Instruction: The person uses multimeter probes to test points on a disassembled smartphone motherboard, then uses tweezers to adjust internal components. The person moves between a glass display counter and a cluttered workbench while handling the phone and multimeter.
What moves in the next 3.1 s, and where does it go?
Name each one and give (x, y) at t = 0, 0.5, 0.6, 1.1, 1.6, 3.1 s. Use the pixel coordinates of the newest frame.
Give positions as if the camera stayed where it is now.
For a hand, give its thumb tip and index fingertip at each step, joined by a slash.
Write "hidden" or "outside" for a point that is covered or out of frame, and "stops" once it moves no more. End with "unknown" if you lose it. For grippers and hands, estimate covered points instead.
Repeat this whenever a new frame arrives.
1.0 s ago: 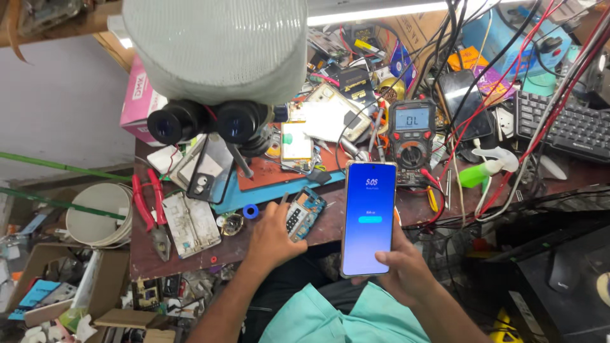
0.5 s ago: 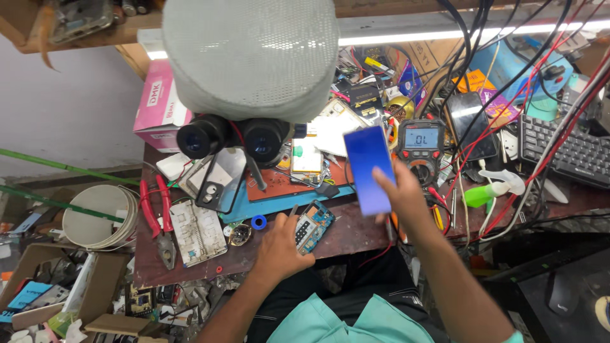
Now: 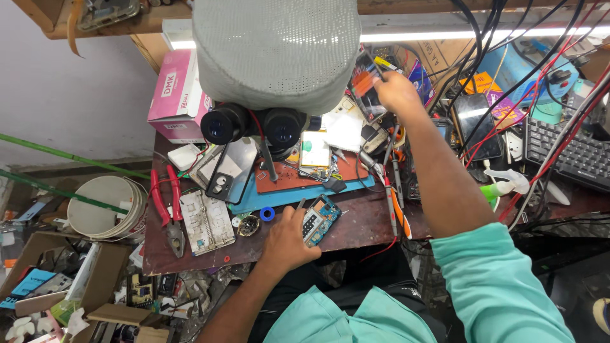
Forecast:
smartphone with blue lock screen: (368, 84) (372, 101) stops
disassembled phone with blue motherboard: (318, 220) (318, 218) (320, 218) (320, 221) (322, 222) (369, 224)
metal tweezers: (300, 206) (300, 205) (301, 204) (301, 207) (300, 208) (192, 257)
left hand: (323, 245)/(310, 204) (322, 246)/(309, 204) (321, 245)/(307, 203) (318, 249)/(306, 211) (320, 251)/(306, 216) (193, 242)/(185, 216)
right hand: (357, 61)/(370, 58) (358, 211)/(353, 211) (330, 265)/(328, 276) (338, 260)/(334, 258) (346, 267)/(335, 259) (377, 222)/(373, 222)

